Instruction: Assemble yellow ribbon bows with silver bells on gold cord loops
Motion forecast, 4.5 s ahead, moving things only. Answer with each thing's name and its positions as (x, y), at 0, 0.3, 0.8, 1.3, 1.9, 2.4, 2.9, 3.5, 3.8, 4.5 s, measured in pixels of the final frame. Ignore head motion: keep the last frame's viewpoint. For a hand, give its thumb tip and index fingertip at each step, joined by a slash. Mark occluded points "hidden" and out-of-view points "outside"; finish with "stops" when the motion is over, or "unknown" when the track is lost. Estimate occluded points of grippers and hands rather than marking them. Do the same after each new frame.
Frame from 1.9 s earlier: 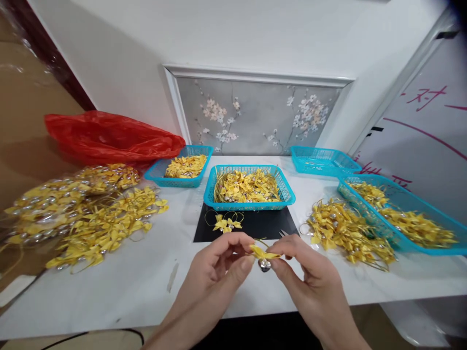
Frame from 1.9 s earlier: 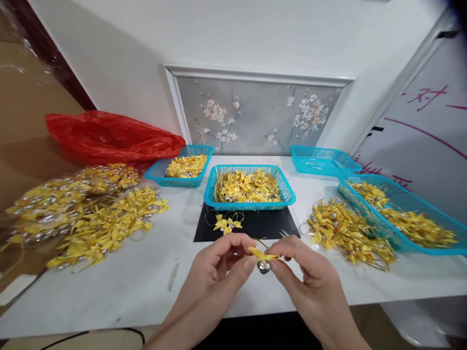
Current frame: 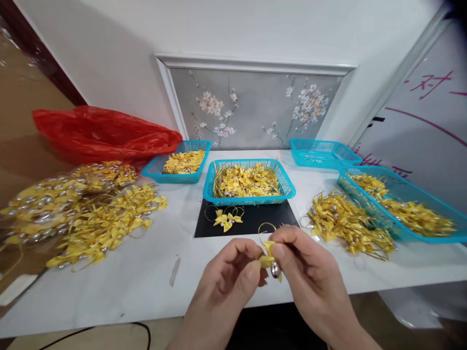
yellow ribbon bow with silver bell and gold loop: (271, 261) (266, 265) (260, 259) (263, 264) (264, 272) (262, 263) (264, 266) (256, 259) (259, 260) (259, 270)
left hand: (262, 258)/(266, 266) (266, 255)/(267, 279) (278, 268)/(267, 260) (268, 270)/(264, 260) (257, 266)/(260, 272) (255, 255)/(252, 269) (249, 253)/(259, 261) (252, 252)/(249, 262) (253, 257)/(253, 265) (250, 270)/(254, 281)
right hand: (275, 244)/(272, 260) (268, 255)/(267, 271) (263, 244)/(262, 260) (261, 248)/(262, 264) (257, 255)/(260, 273) (277, 244)/(270, 250) (271, 253)/(273, 275) (275, 253)/(273, 259) (265, 274)/(263, 268) (271, 276)/(272, 258)

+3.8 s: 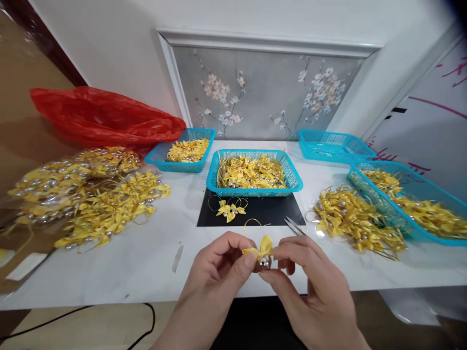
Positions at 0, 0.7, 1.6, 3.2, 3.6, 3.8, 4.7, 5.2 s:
yellow ribbon bow with silver bell and gold loop: (263, 254) (262, 264) (257, 272) hidden hidden hidden hidden hidden
left hand: (256, 250)/(256, 258) (253, 263)/(257, 275) (234, 280)/(249, 278) (150, 201)/(146, 198) (167, 197)/(166, 199) (172, 204)/(173, 202) (256, 197)/(255, 194) (257, 206)/(259, 211)
right hand: (268, 268)/(267, 262) (275, 271)/(277, 252) (275, 265)/(263, 279) unknown

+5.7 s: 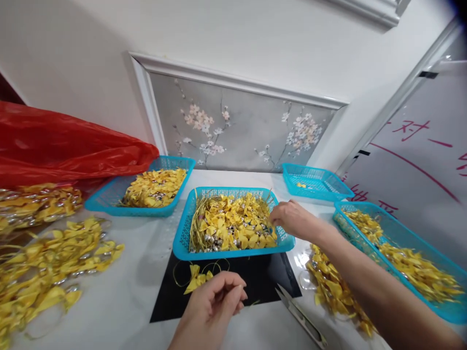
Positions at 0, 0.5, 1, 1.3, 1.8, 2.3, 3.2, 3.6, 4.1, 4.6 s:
yellow ribbon bow with silver bell and gold loop: hidden hidden hidden (264, 238) (257, 345) outside hidden outside hidden outside
left hand: (243, 286)/(247, 293) (244, 289)/(248, 299) (243, 289)/(248, 298) (238, 286)/(240, 272) (242, 330)/(257, 327) outside unknown
right hand: (274, 221)/(272, 226) (278, 219)/(266, 220) (263, 221)/(263, 225) (261, 221)/(266, 236) (255, 292)/(262, 318) outside outside outside unknown

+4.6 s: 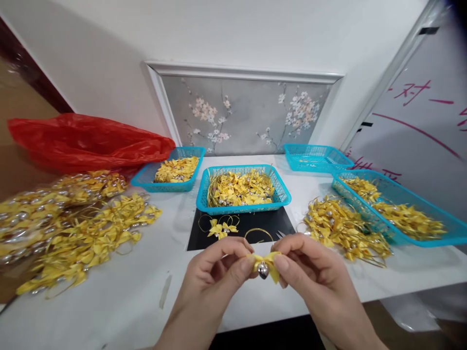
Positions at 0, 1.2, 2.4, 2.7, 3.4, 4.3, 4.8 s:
yellow ribbon bow with silver bell and gold loop: (265, 264) (254, 264) (258, 259) (257, 259) (258, 259) (251, 257) (257, 261)
left hand: (254, 257)/(254, 271) (251, 248)/(252, 268) (253, 245)/(250, 269) (256, 247)/(254, 265) (256, 251)/(257, 262) (246, 252)/(249, 256) (253, 247)/(258, 268)
right hand: (276, 258)/(276, 270) (265, 252)/(265, 263) (273, 251)/(271, 246) (266, 251)/(265, 260) (269, 253)/(268, 259) (264, 258)/(265, 254) (261, 244)/(262, 264)

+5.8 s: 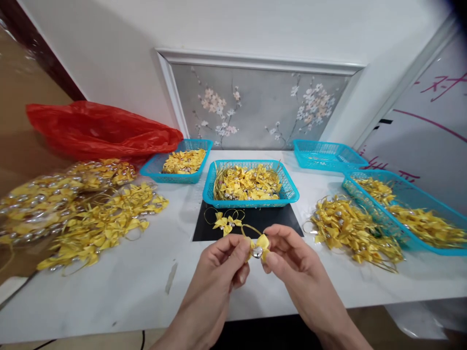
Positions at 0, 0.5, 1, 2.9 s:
left hand: (255, 236)/(256, 256) (248, 238)/(253, 258) (255, 254)/(256, 267) (166, 227)/(167, 221)
right hand: (268, 250)/(266, 234) (267, 254)/(267, 238) (257, 253)/(259, 265) (258, 193)/(257, 189)

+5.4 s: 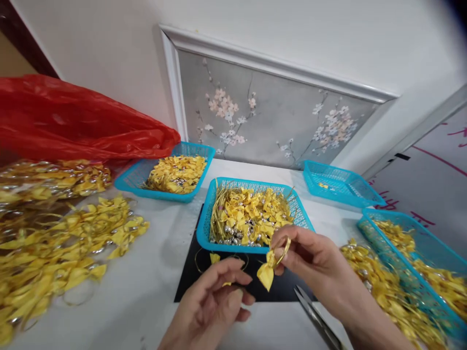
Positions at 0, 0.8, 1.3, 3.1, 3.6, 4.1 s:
yellow ribbon bow with silver bell and gold loop: (269, 268) outside outside hidden hidden hidden
right hand: (274, 249)/(274, 253) outside outside (283, 240)/(270, 240) (244, 228)/(241, 235) (276, 302)/(275, 305)

